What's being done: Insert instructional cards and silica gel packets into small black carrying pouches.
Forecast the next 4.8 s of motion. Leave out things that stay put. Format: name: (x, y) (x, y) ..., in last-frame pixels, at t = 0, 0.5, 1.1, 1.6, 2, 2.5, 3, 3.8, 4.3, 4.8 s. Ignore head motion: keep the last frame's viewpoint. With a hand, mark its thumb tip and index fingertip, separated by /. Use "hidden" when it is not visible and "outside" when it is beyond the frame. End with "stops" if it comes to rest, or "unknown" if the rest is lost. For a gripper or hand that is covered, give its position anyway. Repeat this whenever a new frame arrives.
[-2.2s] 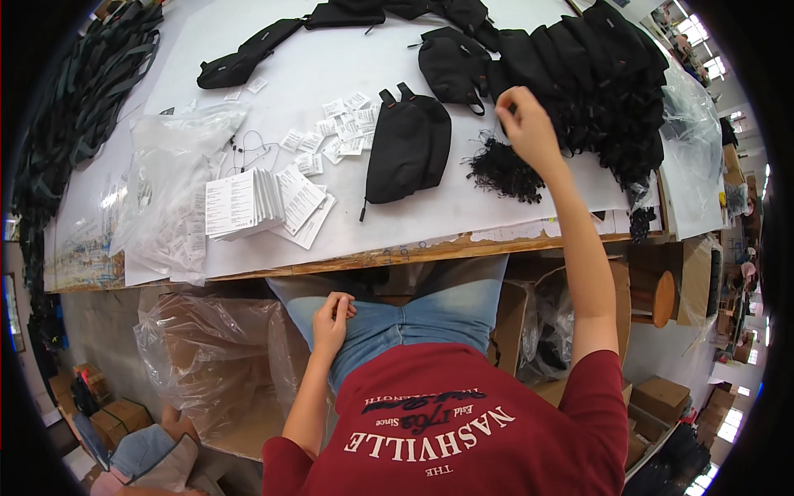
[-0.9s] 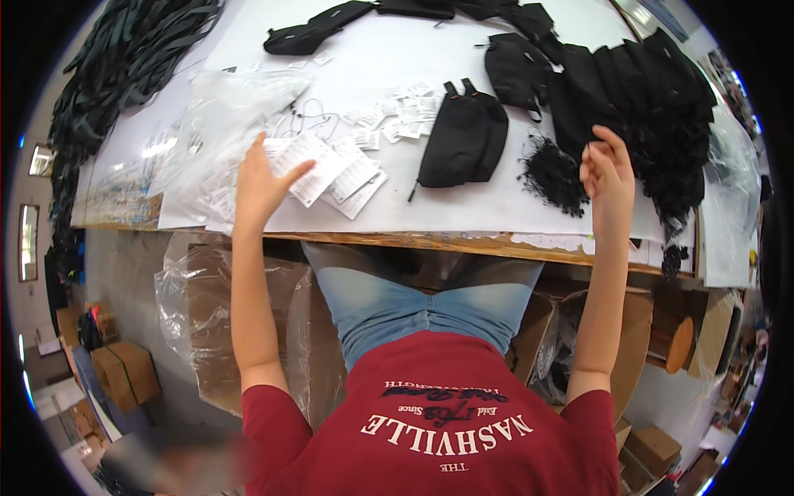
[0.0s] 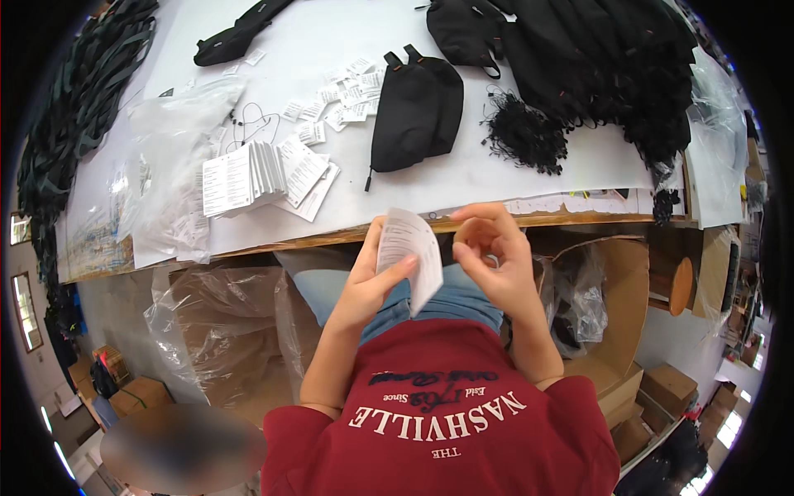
folding instruction card, white inside and black outside: (411, 254) (412, 279) (416, 275) (419, 292) (456, 281) (442, 277) (444, 295) hidden hidden (434, 275)
black zippered pouch: (447, 105) (447, 105) (447, 105) (447, 105) (447, 105) (460, 101) (421, 192) (416, 183) stops
black zippered pouch: (404, 115) (404, 115) (404, 115) (404, 115) (404, 115) (438, 104) (392, 152) (357, 151) stops
thin black tag string: (460, 242) (437, 255) (440, 261) (425, 266) hidden hidden hidden hidden hidden (430, 264)
left hand: (417, 266)/(404, 216) (424, 270)/(416, 268) (424, 275)/(428, 260) (419, 267)/(419, 269) (428, 180)/(422, 154) (421, 121)/(415, 99) (405, 135)/(406, 117) (415, 268)/(415, 259) (416, 269)/(415, 264) (404, 263)/(403, 263)
right hand: (461, 249)/(462, 216) (442, 262)/(432, 234) (442, 261)/(444, 253) (433, 270)/(435, 266) (450, 264)/(455, 273) (452, 285)/(457, 292) (454, 297)/(453, 300) (432, 274)/(431, 267) (432, 273)/(433, 268) (453, 265)/(452, 260)

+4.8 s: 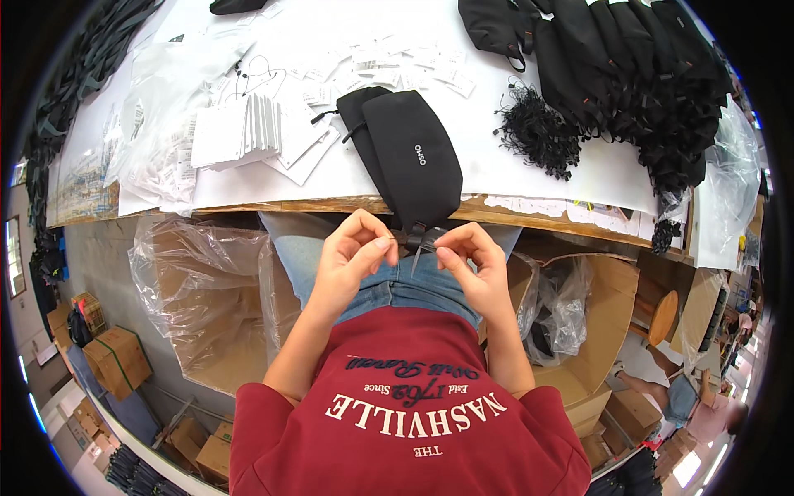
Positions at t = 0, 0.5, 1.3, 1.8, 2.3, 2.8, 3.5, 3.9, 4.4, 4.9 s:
folding instruction card, white inside and black outside: (417, 258) hidden hidden hidden (446, 302) (451, 305) (448, 236) (457, 231) (485, 237) (540, 206)
black zippered pouch: (417, 157) (412, 157) (410, 158) (426, 156) (417, 211) (415, 234) (407, 201) (385, 211) (384, 236) (414, 294)
left hand: (387, 240)/(386, 240) (408, 255)/(406, 252) (407, 260)/(402, 257) (420, 257)/(424, 233) (383, 224)/(407, 204) (388, 237)/(402, 220) (384, 216)/(374, 205) (368, 220)/(349, 214) (369, 245)/(371, 222) (399, 305)/(404, 296)
right hand: (439, 250)/(439, 244) (437, 254)/(433, 236) (430, 235)/(426, 218) (427, 210)/(450, 152) (444, 257)/(473, 173) (450, 258)/(461, 173) (437, 236)/(465, 180) (455, 235)/(451, 202) (509, 242)/(470, 197) (562, 205)/(541, 194)

